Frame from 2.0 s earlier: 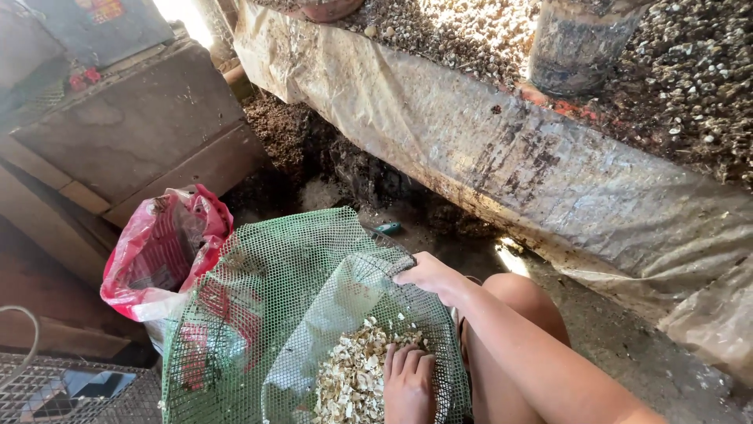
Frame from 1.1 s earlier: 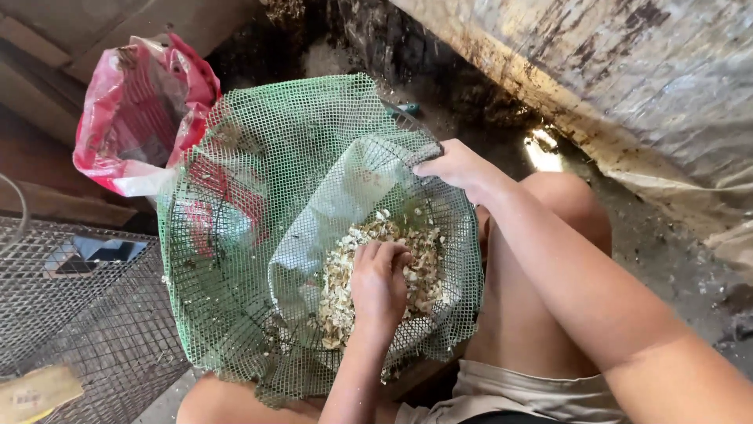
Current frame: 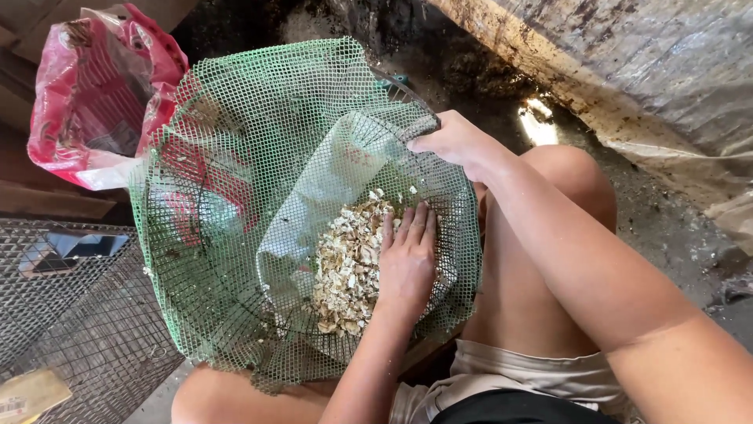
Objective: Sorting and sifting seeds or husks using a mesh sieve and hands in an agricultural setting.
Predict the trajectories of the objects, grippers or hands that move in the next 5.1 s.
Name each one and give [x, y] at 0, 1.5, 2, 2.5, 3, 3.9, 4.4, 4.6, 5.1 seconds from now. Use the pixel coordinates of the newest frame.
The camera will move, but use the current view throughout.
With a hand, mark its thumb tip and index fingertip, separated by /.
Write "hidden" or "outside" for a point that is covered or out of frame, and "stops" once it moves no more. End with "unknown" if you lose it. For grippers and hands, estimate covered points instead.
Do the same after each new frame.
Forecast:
left hand: [413, 245]/[434, 215] [390, 241]/[401, 224] [388, 237]/[395, 221] [385, 267]/[403, 224] [371, 246]/[388, 239] [382, 246]/[384, 212] [335, 237]/[272, 226] [320, 269]/[267, 268] [360, 239]/[317, 231]

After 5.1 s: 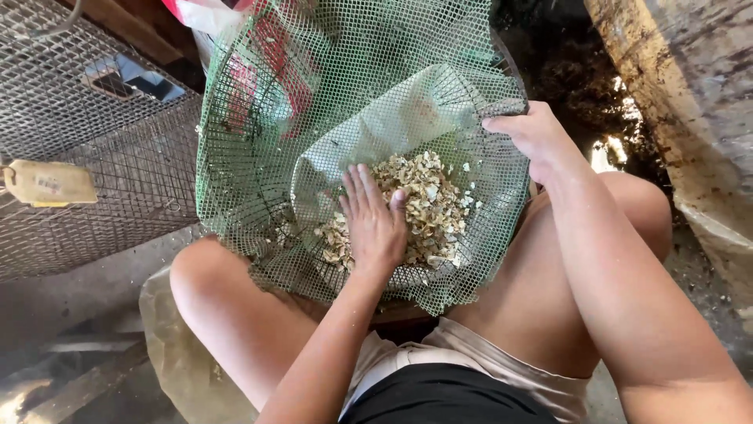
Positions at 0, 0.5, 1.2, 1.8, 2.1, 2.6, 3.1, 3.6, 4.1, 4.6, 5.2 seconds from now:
left hand: [398, 189]/[361, 165] [409, 206]/[378, 175] [409, 230]/[366, 206] [342, 247]/[346, 221] [332, 269]/[342, 241] [369, 291]/[359, 255] [351, 249]/[357, 241] [348, 245]/[349, 243] [308, 247]/[312, 213] [322, 274]/[327, 227] [323, 270]/[341, 216]
right hand: [481, 131]/[484, 120] [479, 127]/[484, 118] [482, 128]/[489, 119] [485, 121]/[492, 121] [485, 121]/[495, 122] [488, 121]/[495, 108] [489, 120]/[497, 104] [488, 119]/[497, 112] [487, 120]/[495, 115] [488, 119]/[497, 109] [489, 118]/[496, 104]

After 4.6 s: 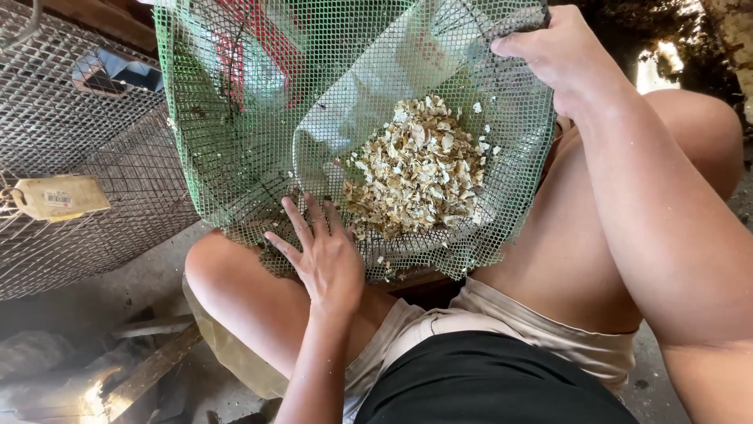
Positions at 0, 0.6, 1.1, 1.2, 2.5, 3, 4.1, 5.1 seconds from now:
left hand: [332, 249]/[329, 201] [332, 246]/[340, 187] [332, 231]/[354, 194] [315, 229]/[324, 170] [474, 190]/[450, 125] [422, 181]/[429, 148] [432, 178]/[436, 126] [350, 237]/[331, 187]
right hand: [493, 45]/[503, 30] [493, 45]/[501, 24] [491, 46]/[500, 37] [490, 45]/[497, 33] [489, 47]/[507, 47] [486, 48]/[503, 48] [488, 44]/[500, 44] [490, 49]/[504, 41]

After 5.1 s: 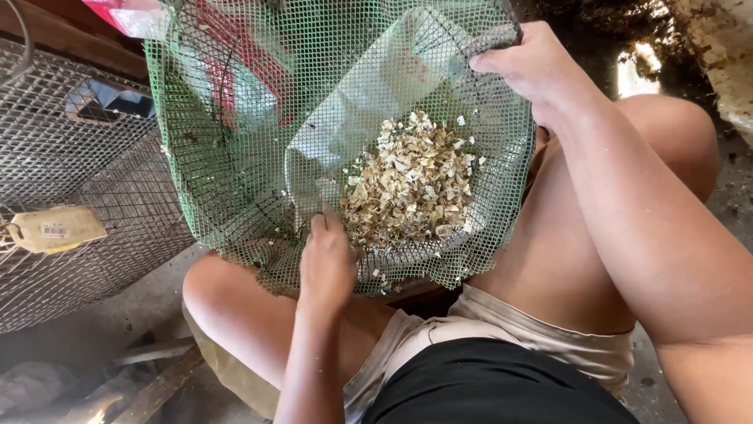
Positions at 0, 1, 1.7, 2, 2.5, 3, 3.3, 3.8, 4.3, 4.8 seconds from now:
left hand: [347, 252]/[325, 204] [340, 221]/[354, 183] [475, 212]/[456, 135] [444, 195]/[434, 155] [391, 164]/[400, 156] [432, 144]/[411, 160] [444, 163]/[424, 134] [412, 162]/[363, 116] [383, 190]/[333, 164] [473, 201]/[419, 133]
right hand: [470, 66]/[483, 58] [469, 61]/[484, 60] [469, 62]/[472, 60] [469, 64]/[472, 60] [465, 60]/[472, 47] [467, 60]/[476, 56] [466, 60]/[471, 53] [466, 60]/[471, 51] [466, 63]/[467, 55] [466, 62]/[471, 58]

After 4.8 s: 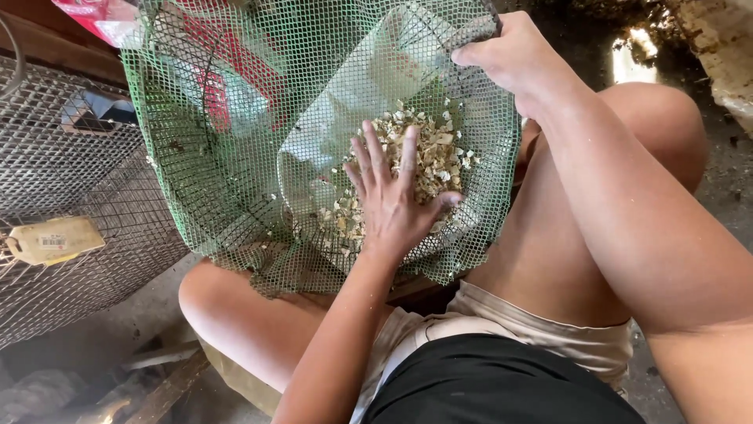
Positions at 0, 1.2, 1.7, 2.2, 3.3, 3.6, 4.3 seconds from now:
round green mesh sieve: [325, 102] [324, 102] [325, 103] [397, 70] [317, 32] [328, 43] [316, 66]
pile of pale husk flakes: [400, 177] [407, 173] [409, 173] [433, 144] [353, 129] [361, 138] [345, 135]
left hand: [464, 198]/[405, 132] [393, 158]/[395, 147] [400, 180]/[384, 124] [337, 156]/[294, 111] [230, 143]/[228, 172] [233, 150]/[229, 176] [212, 134]/[213, 170]
right hand: [451, 57]/[456, 52] [452, 55]/[454, 45] [449, 56]/[458, 52] [532, 33]/[531, 16] [461, 46]/[478, 34] [467, 47]/[485, 36] [463, 33]/[463, 34]

